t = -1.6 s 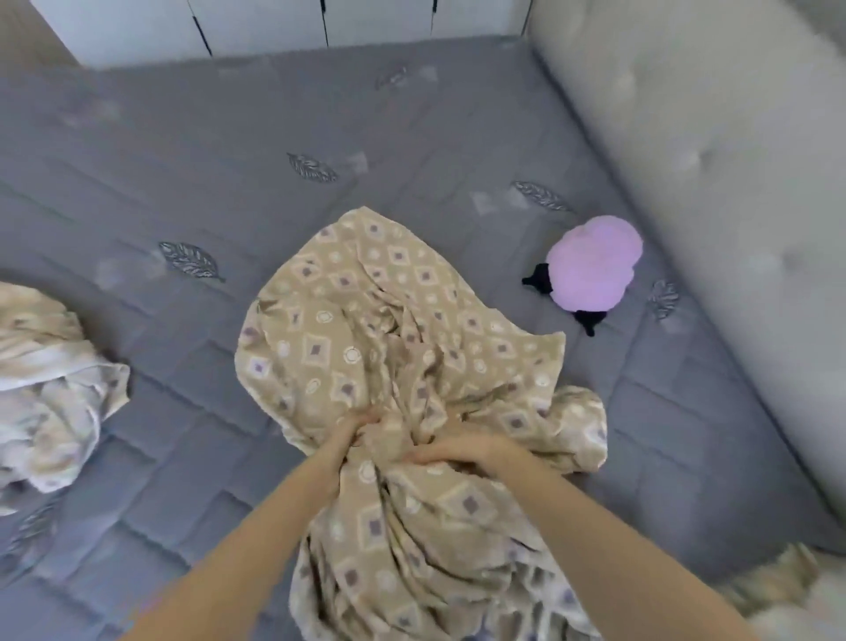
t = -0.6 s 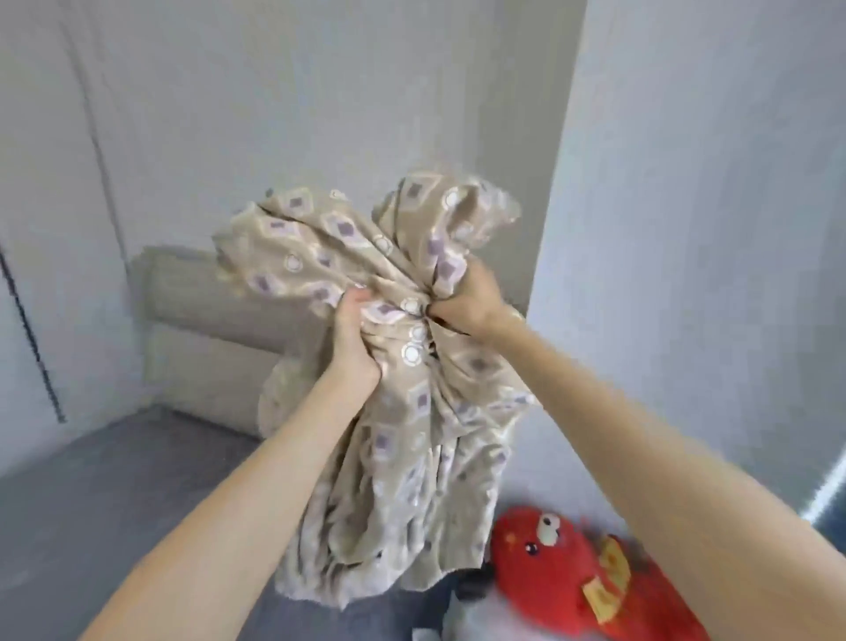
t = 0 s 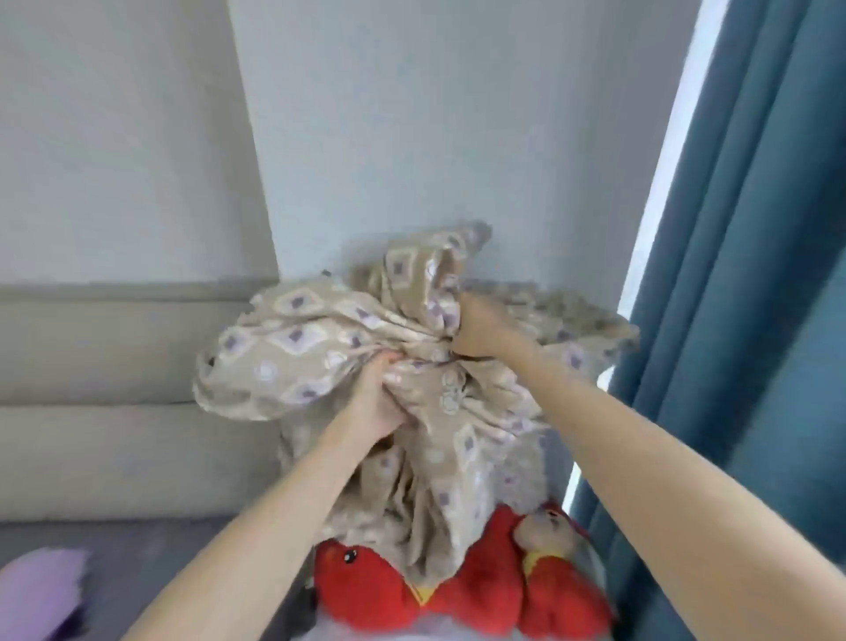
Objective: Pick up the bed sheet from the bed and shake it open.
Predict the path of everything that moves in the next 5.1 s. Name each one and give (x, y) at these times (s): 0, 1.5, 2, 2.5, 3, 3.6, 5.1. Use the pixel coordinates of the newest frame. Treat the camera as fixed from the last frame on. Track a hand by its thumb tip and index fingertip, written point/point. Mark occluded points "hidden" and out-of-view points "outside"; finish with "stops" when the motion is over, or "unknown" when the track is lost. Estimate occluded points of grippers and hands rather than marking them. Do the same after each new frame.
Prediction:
beige patterned bedding cloth: (416, 390) (434, 569) (436, 545) (404, 497) stops
purple plush toy: (37, 595) (37, 595) (37, 595) (37, 595) (37, 595) (23, 606) (226, 446)
left hand: (406, 354)/(429, 359) (412, 538)/(415, 494) (326, 476)/(342, 460) outside/(3, 574) outside outside (215, 457)/(205, 435)
right hand: (452, 336)/(453, 310) (470, 519)/(459, 483) (396, 456)/(385, 440) (134, 541)/(128, 526) (58, 624)/(60, 635) outside/(63, 640) (182, 388)/(202, 396)

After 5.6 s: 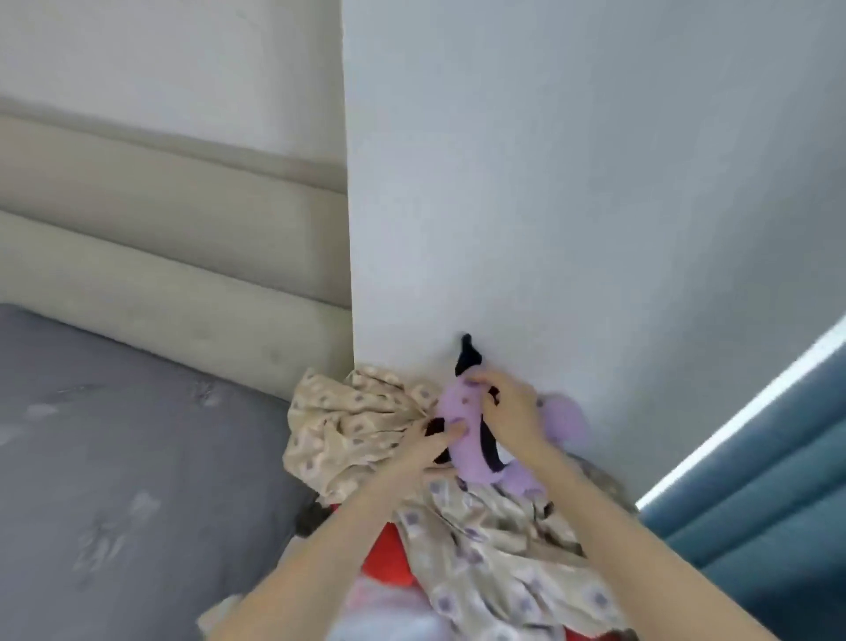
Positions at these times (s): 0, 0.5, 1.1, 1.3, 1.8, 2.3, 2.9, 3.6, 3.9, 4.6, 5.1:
purple plush toy: (496, 434) (489, 438) (462, 454) (462, 454) hidden hidden hidden hidden hidden hidden hidden
left hand: (472, 429)/(465, 426) (397, 440)/(405, 440) (1, 527)/(18, 505) outside unknown
right hand: (490, 396)/(466, 381) (450, 418)/(430, 397) (158, 454)/(140, 441) outside outside unknown

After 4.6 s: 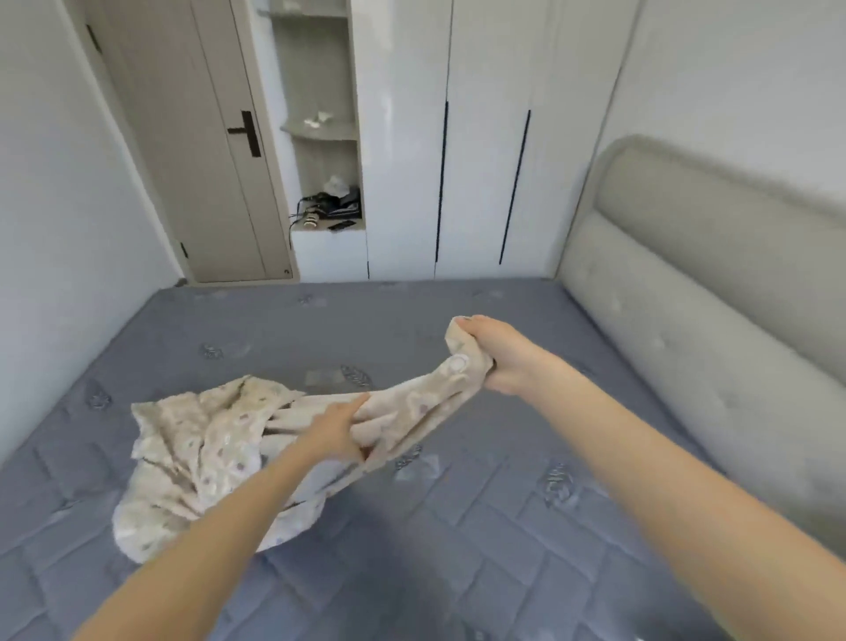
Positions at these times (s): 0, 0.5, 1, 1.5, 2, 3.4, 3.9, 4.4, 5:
beige patterned bed sheet: (258, 443) (346, 428) (379, 456) (362, 431) (371, 419) (383, 414) (384, 353) (402, 388) (395, 392)
left hand: (361, 454)/(369, 401) (404, 274)/(417, 280) (420, 318)/(413, 288) (420, 362)/(386, 323) (356, 355)/(362, 365) (349, 342)/(336, 350) (405, 24)/(419, 28) (380, 220)/(352, 223) (344, 161)/(362, 172)
right hand: (456, 335)/(474, 334) (480, 414)/(501, 343) (509, 250)/(497, 242) (459, 190)/(480, 176) (482, 208)/(504, 196) (503, 180)/(485, 160) (414, 215)/(463, 152) (477, 132)/(456, 136) (454, 213)/(494, 207)

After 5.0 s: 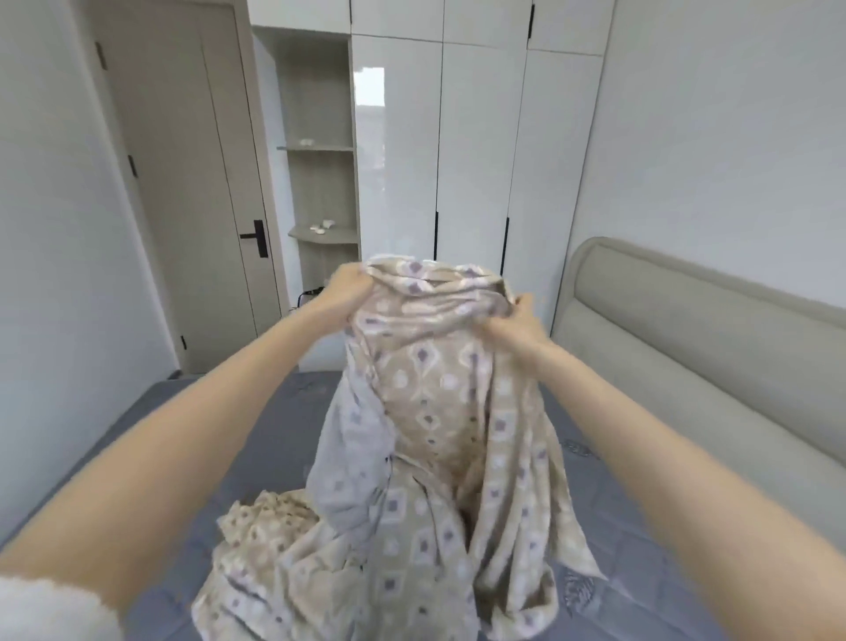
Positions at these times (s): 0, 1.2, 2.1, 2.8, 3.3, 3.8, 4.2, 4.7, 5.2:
beige patterned bed sheet: (410, 482) (420, 473) (406, 472) (428, 505) (421, 516) (384, 470) (394, 486) (402, 493) (415, 491)
left hand: (376, 278)/(391, 286) (441, 388)/(385, 382) (472, 251)/(473, 271) (425, 366)/(440, 377) (449, 405)/(438, 412) (432, 233)/(431, 245) (402, 292)/(388, 293) (448, 328)/(440, 348) (384, 364)/(389, 365)
right hand: (467, 317)/(498, 310) (486, 243)/(467, 233) (458, 324)/(493, 289) (491, 260)/(482, 254) (492, 287)/(464, 290) (465, 350)/(505, 320) (481, 299)/(471, 299) (491, 264)/(468, 253) (493, 256)/(474, 250)

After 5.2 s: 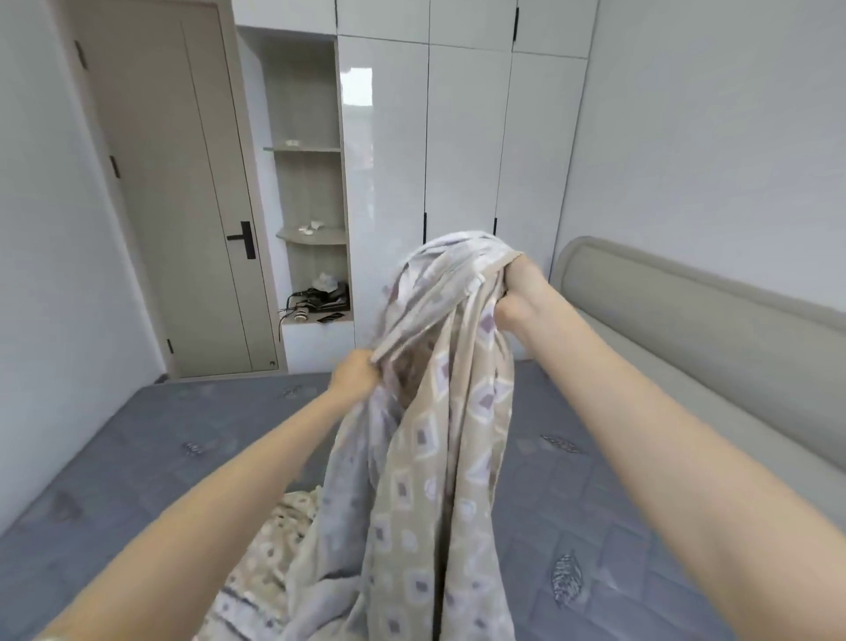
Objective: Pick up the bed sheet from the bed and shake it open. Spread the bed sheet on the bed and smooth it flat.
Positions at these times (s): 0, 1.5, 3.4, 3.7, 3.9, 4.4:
beige patterned bed sheet: (403, 489) (313, 544) outside outside outside outside
left hand: (372, 364)/(377, 365) (83, 418)/(87, 415) outside outside outside outside
right hand: (477, 257)/(457, 251) (429, 338)/(423, 331) outside outside outside outside

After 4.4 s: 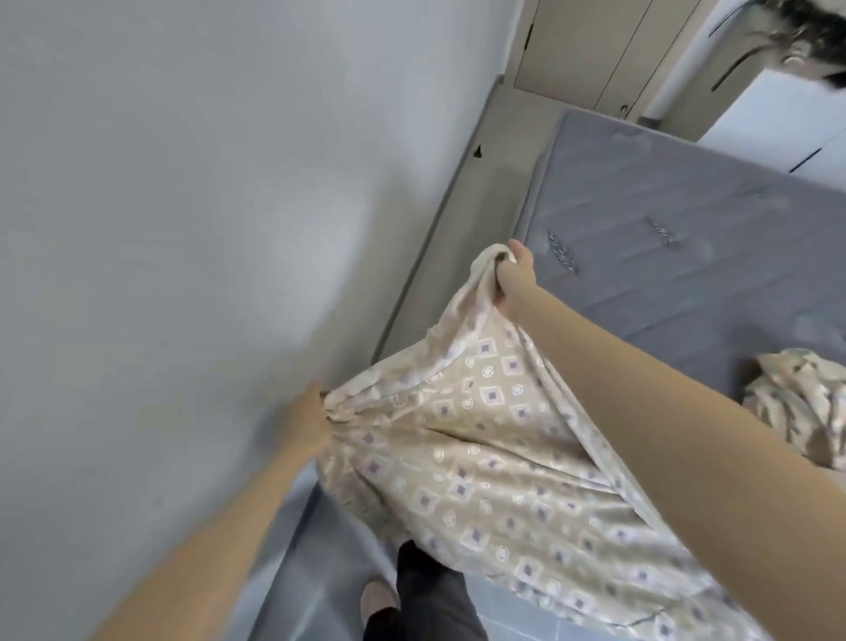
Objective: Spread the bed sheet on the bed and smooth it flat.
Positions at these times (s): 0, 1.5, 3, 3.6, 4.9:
beige patterned bed sheet: (502, 476) (639, 470) (639, 470) (657, 474) (677, 454)
left hand: (334, 415)/(326, 402) outside outside outside outside
right hand: (500, 260)/(501, 241) outside outside outside outside

